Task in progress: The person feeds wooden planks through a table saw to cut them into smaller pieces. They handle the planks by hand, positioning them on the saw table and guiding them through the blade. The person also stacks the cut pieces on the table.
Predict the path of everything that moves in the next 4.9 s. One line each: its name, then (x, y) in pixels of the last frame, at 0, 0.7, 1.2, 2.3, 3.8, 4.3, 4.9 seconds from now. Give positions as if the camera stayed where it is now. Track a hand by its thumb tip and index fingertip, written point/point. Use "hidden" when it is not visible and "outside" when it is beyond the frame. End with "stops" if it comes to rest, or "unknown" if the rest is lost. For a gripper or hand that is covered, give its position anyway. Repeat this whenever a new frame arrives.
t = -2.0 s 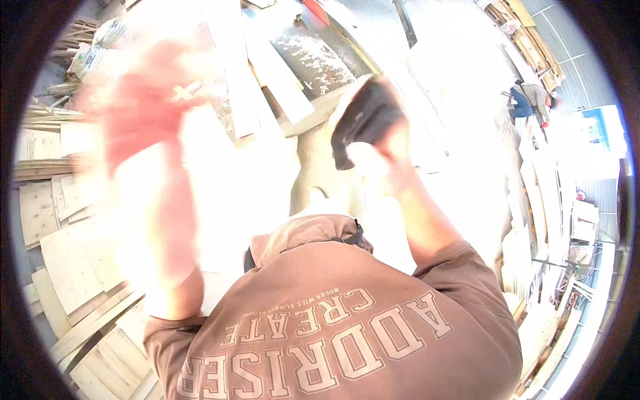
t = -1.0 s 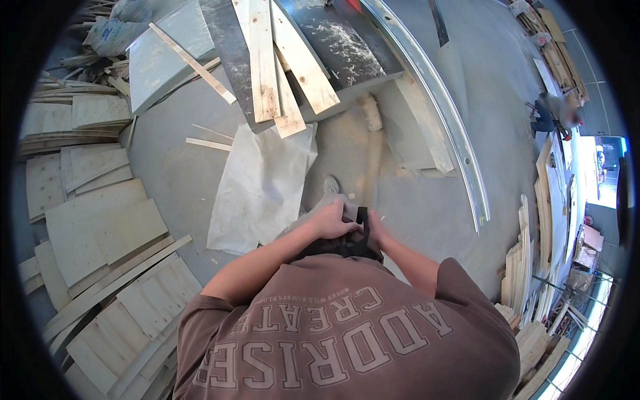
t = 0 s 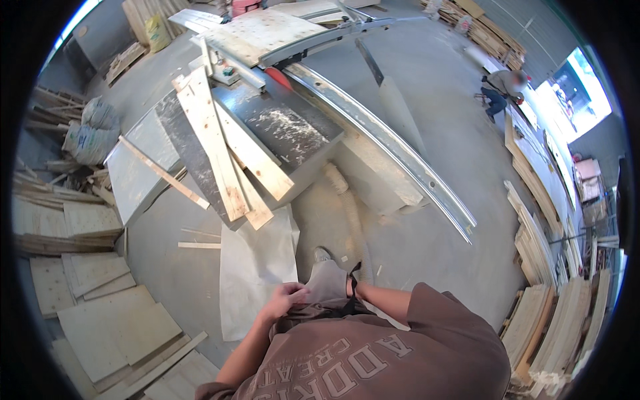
pale plywood plank: (213, 143) (213, 143) (213, 143) (208, 117) (205, 152) stops
pale plywood plank: hidden hidden hidden (288, 96) (333, 141) (289, 121) (218, 137)
left hand: (306, 290)/(308, 294) (281, 286)/(282, 284) (292, 266)/(293, 269) (262, 194)/(244, 196) (358, 173)/(351, 177) (321, 144)/(316, 139) (266, 171)/(233, 171)
right hand: (324, 277)/(322, 271) (341, 274)/(340, 272) (393, 230)/(399, 227) (328, 156)/(335, 162) (408, 218)/(406, 220) (400, 216)/(398, 216) (274, 180)/(285, 184)

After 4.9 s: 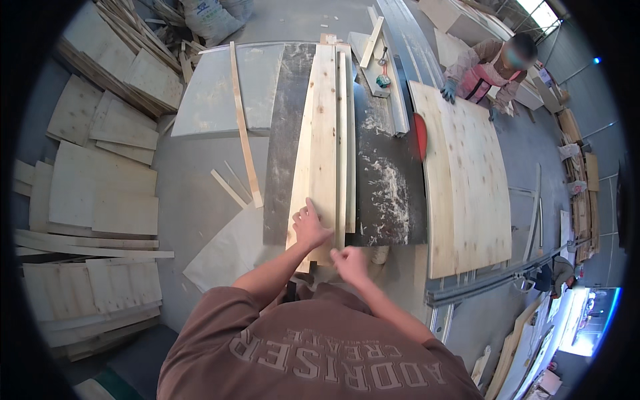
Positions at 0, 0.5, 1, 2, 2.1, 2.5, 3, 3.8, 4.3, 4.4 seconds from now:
pale plywood plank: (341, 155) (341, 155) (328, 149) (334, 117) (332, 114) (290, 133) (280, 135) (266, 117) (249, 108) (249, 108)
pale plywood plank: (351, 148) (351, 148) (351, 148) (351, 148) (351, 148) (351, 148) (351, 148) (330, 116) (277, 94) (268, 99)
pale plywood plank: (319, 150) (312, 149) (303, 148) (287, 137) (286, 136) (267, 138) (262, 138) (249, 125) hidden hidden
left hand: (332, 231)/(305, 201) (308, 215)/(279, 209) (294, 203)/(271, 208) (274, 207)/(265, 209) (273, 207)/(265, 209) (257, 198)/(263, 203) (268, 213)/(261, 213) (268, 197)/(238, 178) (277, 170)/(272, 161) (264, 176)/(260, 167)
right hand: (331, 254)/(337, 262) (323, 226)/(341, 225) (303, 223)/(320, 219) (335, 204)/(336, 207) (334, 200)/(335, 201) (294, 201)/(301, 211) (269, 221)/(280, 209) (311, 201)/(340, 198) (255, 201)/(290, 193) (251, 209)/(279, 196)

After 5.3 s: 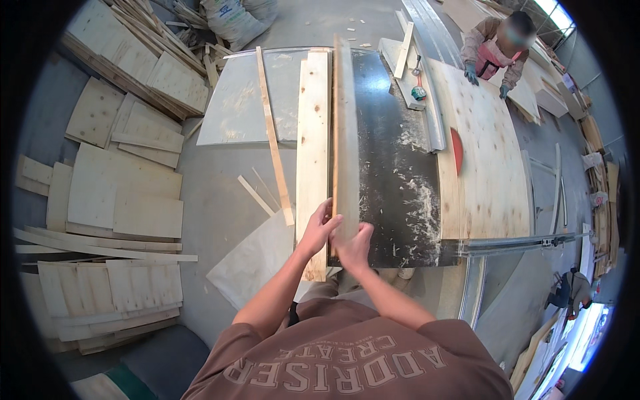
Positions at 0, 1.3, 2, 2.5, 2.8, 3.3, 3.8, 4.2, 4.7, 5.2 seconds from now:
tan plywood plank: (345, 145) (306, 146) (305, 157) (303, 162) (300, 162) (296, 173) hidden hidden hidden hidden
pale plywood plank: (449, 180) (449, 229) (445, 247) (444, 270) (430, 220) (321, 164) (294, 140) (299, 141) (304, 143) (309, 137)
left hand: (341, 217)/(336, 201) (323, 248)/(302, 230) (319, 256)/(299, 244) (316, 258)/(297, 243) (314, 254)/(291, 239) (295, 236)/(289, 225) (311, 243)/(281, 220) (312, 247)/(278, 225) (311, 245)/(275, 220) (313, 249)/(294, 223)
right hand: (330, 234)/(357, 227) (429, 287)/(449, 277) (424, 318)/(443, 309) (427, 358)/(444, 353) (422, 349)/(443, 332) (315, 230)/(353, 206) (307, 231)/(304, 238) (340, 267)/(346, 274) (360, 262)/(372, 276) (386, 264)/(396, 276)

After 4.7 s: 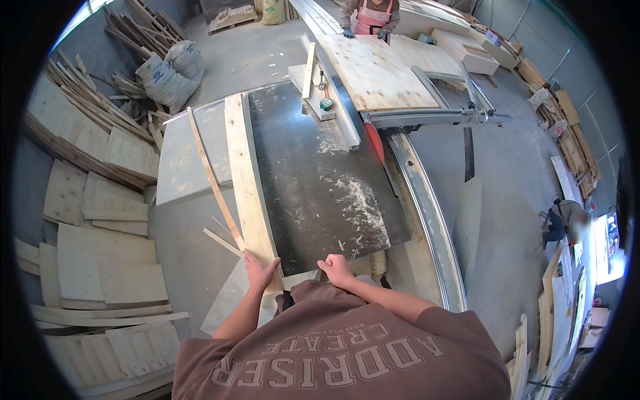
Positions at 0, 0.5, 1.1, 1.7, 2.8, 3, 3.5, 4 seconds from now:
pale plywood plank: (247, 185) (240, 181) (231, 178) (231, 178) (237, 188) stops
left hand: (278, 261)/(245, 250) (280, 263)/(259, 248) (279, 265)/(258, 248) (281, 265)/(260, 246) (328, 271)/(310, 250) stops
right hand: (318, 262)/(332, 270) (340, 257)/(353, 264) (361, 274)/(371, 280) (364, 277)/(373, 282) (384, 258)/(391, 233) (384, 262)/(390, 236) (384, 258)/(388, 235) (414, 228)/(417, 225)

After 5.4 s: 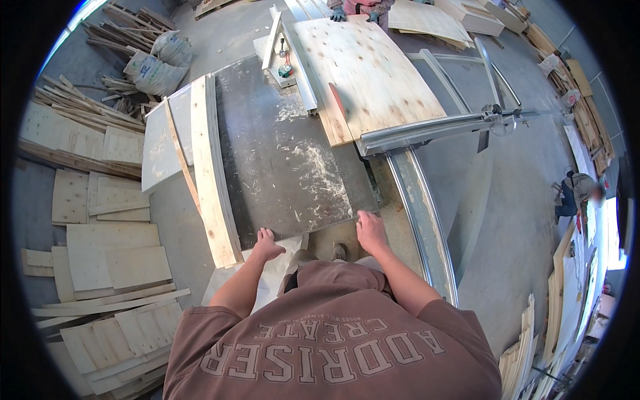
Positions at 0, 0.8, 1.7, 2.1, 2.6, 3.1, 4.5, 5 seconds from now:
pale plywood plank: (209, 175) (209, 175) (209, 175) (209, 175) (209, 175) (209, 175) (220, 174) (214, 155)
pale plywood plank: (331, 115) (342, 145) (351, 158) (357, 161) (365, 174) (289, 130) (215, 171) (207, 157)
left hand: (285, 253)/(266, 229) (288, 243)/(272, 225) (285, 227)/(276, 211) (315, 210)/(311, 192) (372, 210)/(372, 212) (298, 154)/(310, 151) (245, 246)/(221, 236) (244, 247)/(213, 241)
right hand: (357, 223)/(360, 218) (357, 221)/(361, 196) (373, 226)/(383, 205) (384, 244)/(394, 227) (417, 300)/(423, 285) (393, 265)/(405, 221) (257, 247)/(246, 223) (252, 273)/(236, 240)

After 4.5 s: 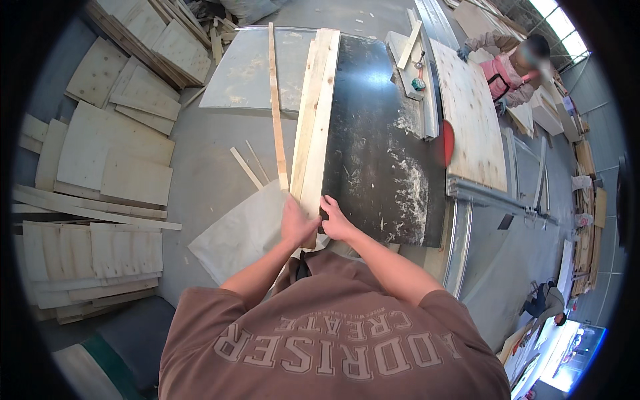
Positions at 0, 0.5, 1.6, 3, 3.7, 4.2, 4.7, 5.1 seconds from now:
pale plywood plank: (301, 135) (307, 116) (307, 116) (307, 116) hidden hidden hidden hidden
pale plywood plank: (317, 135) (322, 120) (329, 129) (328, 128) (320, 146) stops
pale plywood plank: hidden hidden hidden hidden (448, 179) (447, 203) (443, 215) (444, 228)
left hand: (316, 217)/(296, 197) (319, 218)/(286, 199) (325, 230)/(306, 206) (323, 226)/(306, 202) (356, 242)/(357, 223) (366, 262)/(360, 261) (362, 264)/(353, 266) (387, 270)/(381, 268)
right hand: (326, 223)/(322, 197) (316, 245)/(318, 209) (325, 253)/(321, 224) (324, 245)/(323, 226) (405, 242)/(407, 241) (421, 249)/(432, 236) (418, 257)/(431, 247) (417, 280)/(429, 272)

